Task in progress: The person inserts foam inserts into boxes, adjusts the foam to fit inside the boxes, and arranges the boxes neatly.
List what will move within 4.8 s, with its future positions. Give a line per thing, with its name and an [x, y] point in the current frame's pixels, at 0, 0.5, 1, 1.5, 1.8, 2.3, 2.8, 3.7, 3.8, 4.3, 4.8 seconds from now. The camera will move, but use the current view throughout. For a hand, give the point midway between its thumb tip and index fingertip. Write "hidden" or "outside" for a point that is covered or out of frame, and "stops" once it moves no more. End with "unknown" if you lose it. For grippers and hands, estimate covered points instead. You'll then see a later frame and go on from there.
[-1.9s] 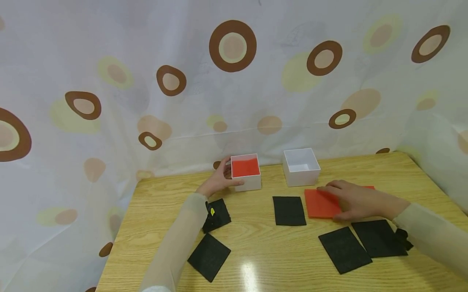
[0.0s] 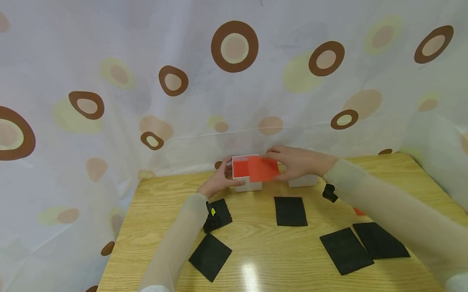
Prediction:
red foam square: [263, 169] [248, 164] [246, 165] stops
right hand: [271, 168] [257, 164] [254, 165] [253, 167] [254, 169] [249, 174] [249, 178] [249, 180] [250, 181] [264, 173] [307, 172]

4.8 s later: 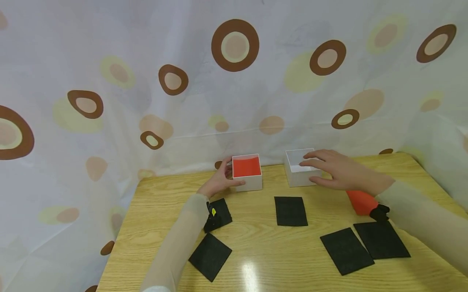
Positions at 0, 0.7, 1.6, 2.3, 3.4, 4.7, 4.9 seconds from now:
red foam square: [364, 202] [364, 202] [368, 200] [363, 189] [300, 164] [246, 162] [246, 163]
right hand: [308, 172] [356, 190] [368, 203] [365, 190] [305, 167] [252, 163] [251, 163]

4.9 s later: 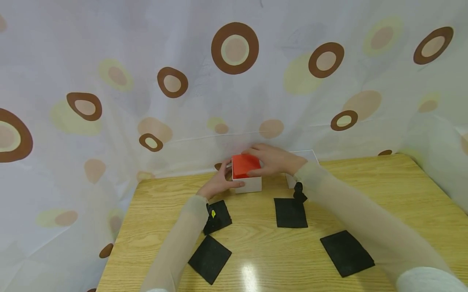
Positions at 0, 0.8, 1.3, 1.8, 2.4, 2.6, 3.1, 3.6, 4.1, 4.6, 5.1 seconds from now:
right hand: [250, 164] [249, 169] [250, 169] [256, 168] [250, 175] [250, 176] [250, 174] [246, 174] [245, 176] [259, 171] [288, 161]

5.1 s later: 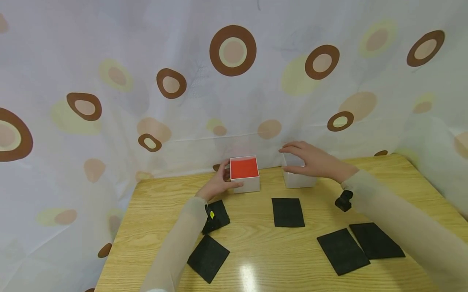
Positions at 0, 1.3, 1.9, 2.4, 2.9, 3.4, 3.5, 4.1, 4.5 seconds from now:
right hand: [286, 161] [309, 162] stops

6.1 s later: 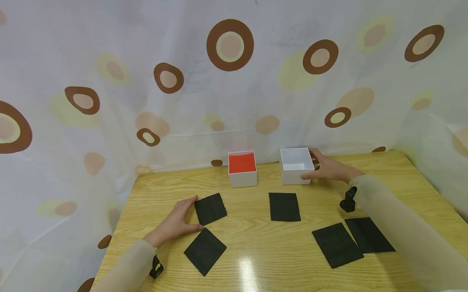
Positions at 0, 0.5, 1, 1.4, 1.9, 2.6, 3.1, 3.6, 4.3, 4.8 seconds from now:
black foam square: [211, 209] [208, 208] [206, 208] [207, 207] [206, 207] [211, 195] [237, 170] [275, 156] [296, 156] [296, 158]
left hand: [207, 208] [208, 208] [207, 208] [208, 207] [207, 207] [211, 196] [235, 172] [271, 157] [291, 158] [292, 161]

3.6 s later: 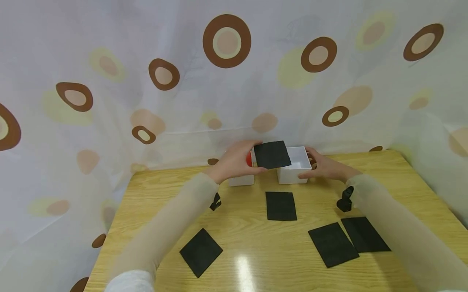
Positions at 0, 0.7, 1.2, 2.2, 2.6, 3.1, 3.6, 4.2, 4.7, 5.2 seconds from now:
black foam square: [272, 155] [293, 155] [294, 157] [294, 157] [294, 157] [294, 158] [297, 159] [297, 159] [296, 161] [292, 160]
left hand: [268, 156] [288, 157] [290, 161] [297, 164] [297, 168] [298, 170] [306, 167] [309, 166] [307, 169] [297, 159]

